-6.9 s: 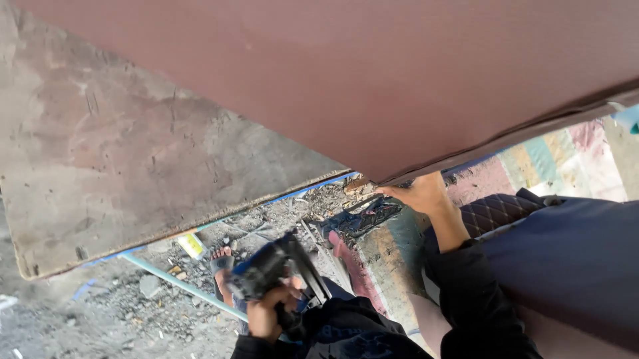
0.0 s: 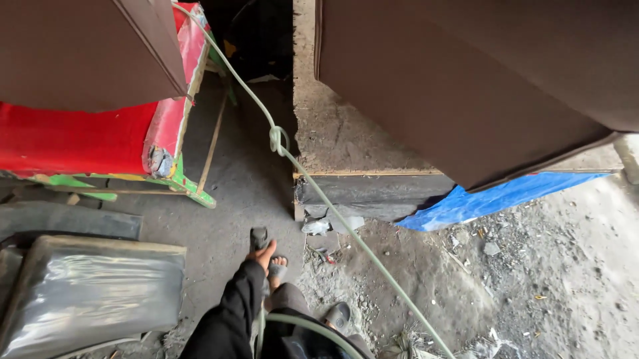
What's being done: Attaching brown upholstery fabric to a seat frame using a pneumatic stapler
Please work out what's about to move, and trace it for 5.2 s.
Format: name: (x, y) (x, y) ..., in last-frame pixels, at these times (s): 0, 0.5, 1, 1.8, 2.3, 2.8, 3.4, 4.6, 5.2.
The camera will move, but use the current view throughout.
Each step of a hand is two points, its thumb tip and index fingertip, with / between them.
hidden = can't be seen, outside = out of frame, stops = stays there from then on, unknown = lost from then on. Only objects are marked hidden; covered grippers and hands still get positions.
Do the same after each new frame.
black pneumatic stapler: (260, 244) (254, 162) (237, 161) (201, 177) (231, 213) (280, 269) (354, 323) (309, 212) (260, 225)
pale green air hose: (290, 158) (272, 165) (248, 167) (218, 150) (234, 172) (248, 185) (340, 255) (286, 179) (256, 137)
left hand: (279, 240)/(272, 252) (273, 150)/(267, 160) (256, 172)/(254, 166) (227, 196)/(220, 187) (240, 233)/(243, 232) (284, 301)/(285, 298) (365, 356)/(362, 353) (321, 219)/(326, 234) (284, 229)/(287, 238)

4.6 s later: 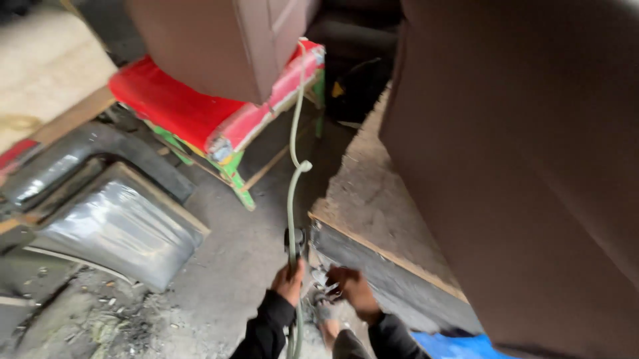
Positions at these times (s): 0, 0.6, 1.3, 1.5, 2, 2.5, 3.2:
black pneumatic stapler: (296, 247) (254, 234) (212, 292) outside outside outside outside
pale green air hose: (292, 204) (289, 154) (281, 202) (283, 221) outside outside outside
left hand: (301, 260)/(301, 279) (270, 251)/(269, 261) (250, 317)/(240, 312) outside outside outside outside
right hand: (332, 265)/(324, 280) (286, 144)/(280, 146) (276, 178)/(277, 186) (274, 207)/(271, 211) (351, 339)/(346, 347) outside outside

